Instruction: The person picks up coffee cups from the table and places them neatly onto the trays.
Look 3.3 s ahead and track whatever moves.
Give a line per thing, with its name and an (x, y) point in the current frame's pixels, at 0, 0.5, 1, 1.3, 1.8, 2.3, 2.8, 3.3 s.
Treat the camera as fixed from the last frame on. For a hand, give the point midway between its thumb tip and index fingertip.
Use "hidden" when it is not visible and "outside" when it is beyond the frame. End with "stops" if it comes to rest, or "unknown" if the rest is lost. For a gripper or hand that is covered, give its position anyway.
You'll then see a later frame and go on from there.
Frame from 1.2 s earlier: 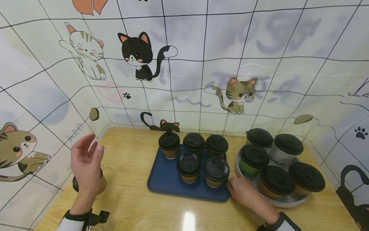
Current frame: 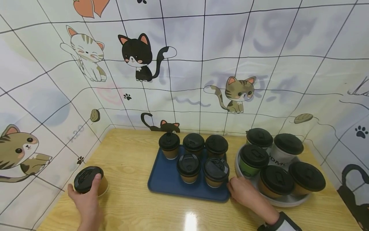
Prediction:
brown paper coffee cup with black lid: (91, 182) (97, 175) (94, 173) (97, 165) (115, 156) (140, 156) (153, 160) (161, 165)
left hand: (84, 180) (100, 171) (98, 169) (103, 161) (124, 154) (147, 157) (160, 160) (166, 165)

